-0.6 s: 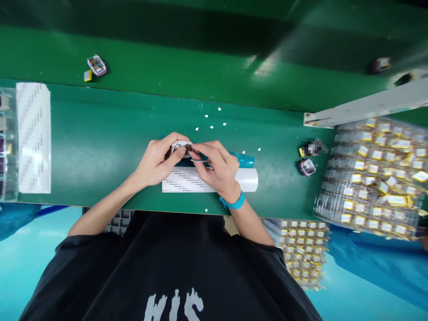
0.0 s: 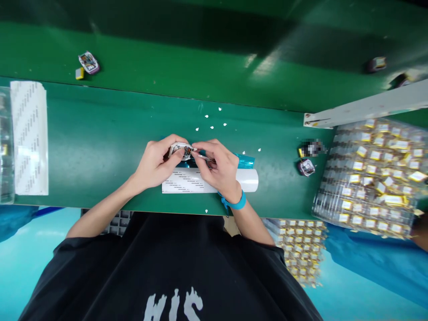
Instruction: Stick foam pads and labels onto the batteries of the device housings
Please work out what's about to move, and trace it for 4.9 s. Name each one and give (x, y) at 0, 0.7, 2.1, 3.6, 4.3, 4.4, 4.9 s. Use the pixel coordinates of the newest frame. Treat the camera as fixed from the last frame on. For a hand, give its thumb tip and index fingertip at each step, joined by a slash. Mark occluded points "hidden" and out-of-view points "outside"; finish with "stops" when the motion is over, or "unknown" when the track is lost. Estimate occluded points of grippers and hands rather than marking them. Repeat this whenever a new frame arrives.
white device housing: (181, 151) (184, 161) (182, 155) (194, 178) (187, 178) (187, 178) (195, 169)
metal tweezers: (205, 158) (210, 157) (199, 163) (244, 165) (234, 177) (235, 177) (245, 173)
left hand: (184, 150)/(189, 149) (192, 158)/(194, 161) (181, 152)/(184, 149) (201, 182)/(200, 181) (193, 178)/(196, 178) (194, 178)/(195, 178) (199, 169)/(210, 162)
right hand: (194, 153)/(190, 148) (197, 154)/(194, 152) (196, 155)/(187, 150) (255, 150)/(224, 169) (228, 172)/(217, 176) (229, 172)/(216, 176) (243, 166)/(225, 168)

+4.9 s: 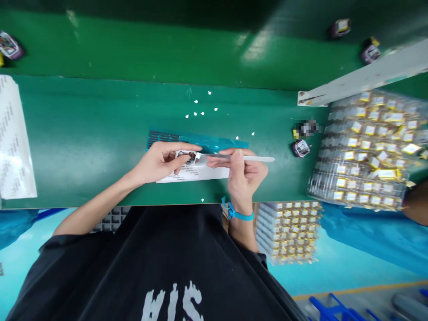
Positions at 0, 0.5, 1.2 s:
metal tweezers: (237, 158) (219, 150) (218, 150)
left hand: (190, 158)/(202, 150) (189, 166)/(197, 150) (187, 161)/(196, 148)
right hand: (234, 150)/(217, 155) (211, 141)/(198, 151) (208, 143)/(194, 149)

